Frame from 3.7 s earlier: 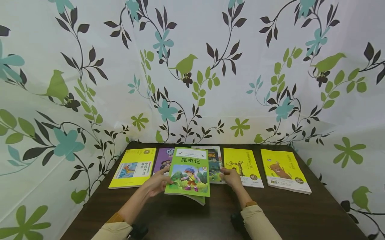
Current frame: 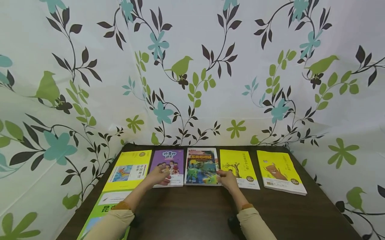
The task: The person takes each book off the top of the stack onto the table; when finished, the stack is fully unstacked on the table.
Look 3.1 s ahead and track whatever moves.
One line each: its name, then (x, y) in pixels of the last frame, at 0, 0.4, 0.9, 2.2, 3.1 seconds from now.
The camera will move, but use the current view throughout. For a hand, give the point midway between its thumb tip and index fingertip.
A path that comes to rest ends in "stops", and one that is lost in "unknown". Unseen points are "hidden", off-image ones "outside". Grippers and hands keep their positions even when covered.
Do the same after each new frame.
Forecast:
left hand: (165, 173) (181, 172) (188, 177) (187, 175) (183, 169)

